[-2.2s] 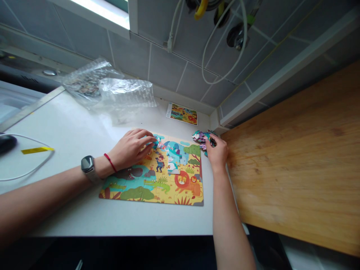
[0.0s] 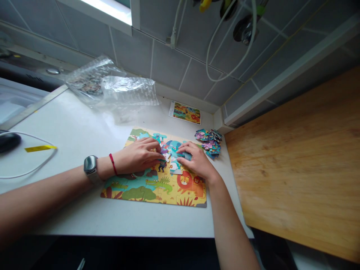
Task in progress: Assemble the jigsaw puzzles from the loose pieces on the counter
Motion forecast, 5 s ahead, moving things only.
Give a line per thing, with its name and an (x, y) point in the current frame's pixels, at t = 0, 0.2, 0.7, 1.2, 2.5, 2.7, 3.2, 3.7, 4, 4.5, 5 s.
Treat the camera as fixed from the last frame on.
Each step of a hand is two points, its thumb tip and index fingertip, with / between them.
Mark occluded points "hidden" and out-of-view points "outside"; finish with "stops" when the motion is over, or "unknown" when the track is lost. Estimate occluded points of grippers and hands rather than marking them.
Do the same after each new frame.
purple puzzle piece with white rabbit part: (165, 157) (165, 157) (163, 160) (161, 163) stops
teal puzzle piece with white and red figure: (160, 140) (160, 140) (160, 140) (160, 140) (161, 141) (161, 141) (160, 142) (163, 147) (165, 151) (166, 152) (160, 146)
left hand: (161, 161)/(166, 160) (162, 160)/(165, 159) (164, 166)/(165, 159) (162, 173)/(165, 162) (160, 153)/(166, 146) (159, 148)/(161, 137) (159, 151)/(162, 139) (160, 154)/(165, 143) (163, 160)/(165, 155) (162, 162)/(166, 156) (161, 150)/(161, 146)
right hand: (177, 158)/(175, 154) (178, 158)/(176, 154) (177, 159)/(175, 152) (177, 159)/(175, 152) (176, 156)/(175, 151) (177, 156)/(175, 151) (177, 156)/(175, 151) (177, 156)/(175, 151) (176, 157)/(175, 151) (178, 155)/(176, 150) (198, 141)/(199, 133)

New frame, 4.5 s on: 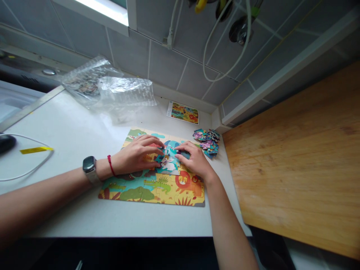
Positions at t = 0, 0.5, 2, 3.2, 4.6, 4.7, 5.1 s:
purple house puzzle piece: hidden hidden (199, 136) (199, 137) (166, 163) stops
teal puzzle piece with white and red figure: (164, 152) (157, 146) hidden hidden hidden hidden hidden
left hand: (160, 162)/(164, 156) (158, 150)/(159, 146) (157, 157)/(166, 151) (160, 161)/(165, 161) (161, 165)/(165, 157) (161, 166)/(165, 158) (160, 169)/(163, 161)
right hand: (176, 155)/(174, 150) (196, 141)/(197, 133) (173, 155)/(172, 148) (197, 141)/(197, 135) (178, 152)/(172, 146) (181, 150)/(176, 146) (181, 149)/(179, 148)

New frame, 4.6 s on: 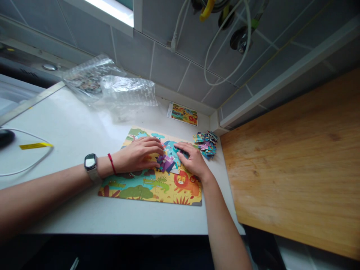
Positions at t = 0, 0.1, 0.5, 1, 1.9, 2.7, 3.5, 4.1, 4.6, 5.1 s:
purple house puzzle piece: (166, 162) (166, 162) (167, 163) (168, 162) (186, 147) (178, 152) (173, 148) (174, 151) (177, 149) (169, 153)
left hand: (161, 164)/(165, 157) (161, 165)/(165, 157) (159, 168)/(162, 160) (159, 168)/(161, 161) (160, 169)/(163, 162) (160, 168)/(162, 162) (160, 158)/(161, 156) (154, 147)/(161, 147) (158, 151)/(162, 148) (161, 160)/(166, 144)
right hand: (178, 152)/(171, 146) (180, 150)/(175, 147) (181, 150)/(178, 149) (166, 172)/(169, 157) (190, 145)/(184, 137) (173, 158)/(177, 146) (180, 151)/(176, 143) (180, 150)/(178, 146) (184, 147)/(183, 145) (176, 151)/(176, 151)

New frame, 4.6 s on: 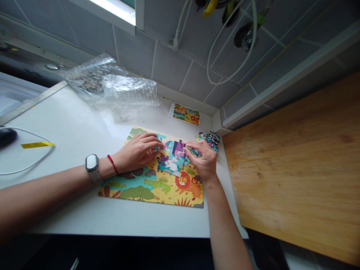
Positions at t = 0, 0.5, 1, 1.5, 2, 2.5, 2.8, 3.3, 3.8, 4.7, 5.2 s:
purple house puzzle piece: (179, 149) (170, 153) (169, 153) (168, 154) (166, 154) (164, 155) (166, 153) (168, 152) (171, 143) stops
left hand: (160, 152)/(164, 149) (163, 161)/(168, 144) (163, 157)/(167, 146) (162, 156)/(167, 151) (161, 153)/(160, 158) (160, 152)/(159, 158) (161, 153)/(164, 153) (161, 154)/(167, 145) (159, 149)/(163, 145) (161, 152)/(164, 153) (161, 151)/(163, 151)
right hand: (186, 148)/(184, 146) (177, 152)/(178, 152) (175, 153)/(174, 154) (175, 153)/(175, 153) (174, 153)/(169, 154) (169, 158)/(167, 157) (173, 155)/(168, 152) (178, 153)/(171, 148) (190, 143)/(187, 140) (204, 143)/(205, 136) (195, 140)/(196, 134)

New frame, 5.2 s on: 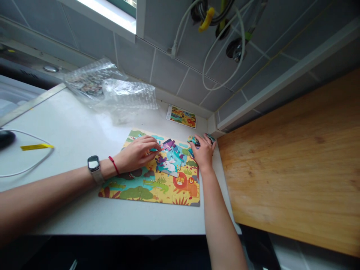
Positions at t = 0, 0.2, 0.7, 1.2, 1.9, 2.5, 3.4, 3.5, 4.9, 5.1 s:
purple puzzle piece with white rabbit part: (161, 164) (161, 164) (160, 166) hidden hidden hidden (171, 189) stops
light blue puzzle piece with white rabbit part: (172, 168) (172, 168) (172, 168) (170, 166) (167, 171) (175, 174) (183, 183) stops
corner puzzle piece with yellow leaves and orange animal: hidden (195, 140) (192, 182) (195, 182) (201, 191) (190, 191) (192, 193) stops
left hand: (159, 152)/(161, 153) (158, 151)/(161, 152) (159, 159)/(163, 160) (159, 171)/(165, 168) (159, 179)/(164, 174) (162, 189)/(171, 187) (169, 204)/(183, 203) (169, 204)/(183, 203) (164, 203)/(183, 206) (164, 203)/(183, 206)
right hand: (191, 141)/(192, 136) (197, 140)/(194, 139) (196, 179)/(190, 179) (194, 186)/(196, 178) (197, 191)/(197, 187) (191, 202)/(189, 195) (199, 204)/(192, 198) (200, 204)/(192, 197) (201, 205)/(198, 191) (202, 204)/(198, 191)

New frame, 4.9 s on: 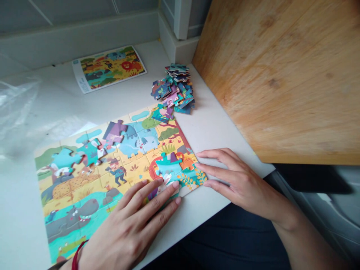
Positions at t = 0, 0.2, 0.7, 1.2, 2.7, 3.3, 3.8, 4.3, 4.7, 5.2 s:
light blue puzzle piece with white rabbit part: (170, 172) (170, 172) (169, 169) (171, 182) stops
pale turquoise puzzle piece: (65, 159) (65, 159) (65, 159) (65, 159) (63, 157) (143, 179) (153, 173) (154, 175) (155, 177) (149, 180)
teal puzzle piece with white and red figure: (92, 151) (92, 151) (92, 151) (92, 151) (92, 151) (92, 151) (92, 151) (92, 151) (92, 151) (98, 146)
left hand: (152, 215)/(180, 201) (152, 215)/(181, 200) (156, 215)/(177, 201) (130, 205)/(149, 212) (69, 166)/(67, 144) (139, 165)/(150, 164) (146, 169)/(154, 162) (144, 169)/(152, 165) (145, 169)/(152, 165) (106, 158)/(103, 138)
right hand: (207, 179)/(193, 168) (207, 179)/(193, 168) (206, 181)/(193, 167) (230, 148)/(219, 154) (211, 151)/(213, 152) (199, 149)/(197, 148) (164, 135)/(161, 136) (165, 138)/(160, 139) (177, 133)/(170, 116) (183, 131)/(176, 118)

